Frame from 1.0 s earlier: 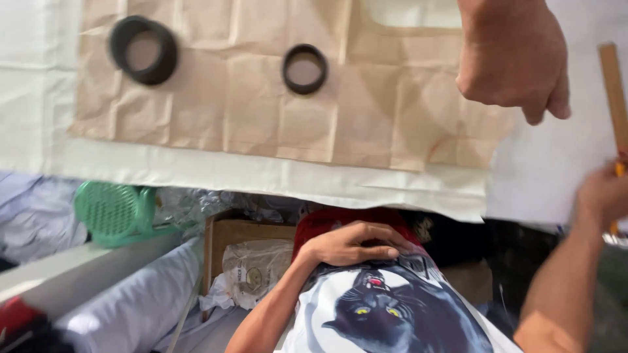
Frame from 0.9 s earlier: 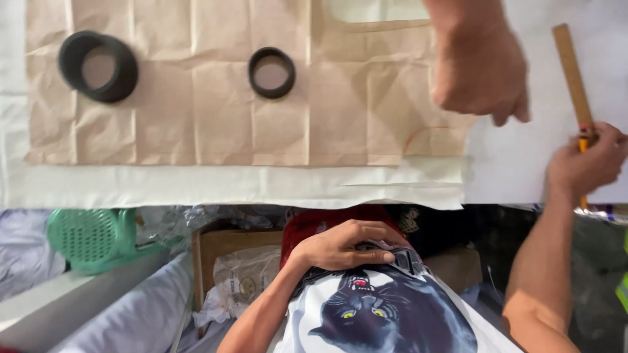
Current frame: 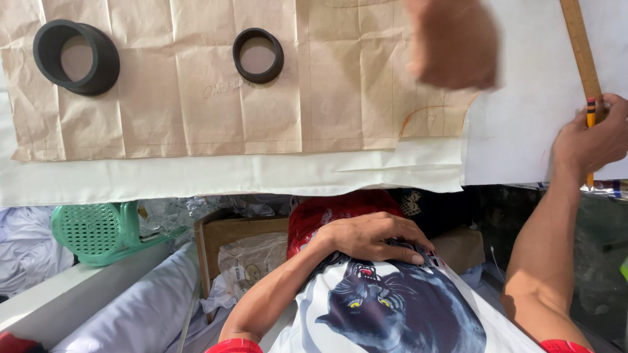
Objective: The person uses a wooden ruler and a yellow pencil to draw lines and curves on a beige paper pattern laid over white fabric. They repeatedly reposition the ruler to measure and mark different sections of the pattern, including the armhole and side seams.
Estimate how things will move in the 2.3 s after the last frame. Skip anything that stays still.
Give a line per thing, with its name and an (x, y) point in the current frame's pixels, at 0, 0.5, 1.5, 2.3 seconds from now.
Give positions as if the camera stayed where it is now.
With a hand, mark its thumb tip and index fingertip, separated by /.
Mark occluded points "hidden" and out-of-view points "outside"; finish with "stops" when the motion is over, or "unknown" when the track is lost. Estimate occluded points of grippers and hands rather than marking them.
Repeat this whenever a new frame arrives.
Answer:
yellow pencil: (591, 142) (589, 142) (593, 143) (433, 153)
left hand: (418, 261)/(435, 254) (420, 261)/(424, 261) (295, 310)/(293, 297) (381, 138)/(385, 129)
right hand: (589, 108)/(602, 99) (589, 106)/(602, 100) (600, 97)/(600, 103) (395, 137)/(394, 136)

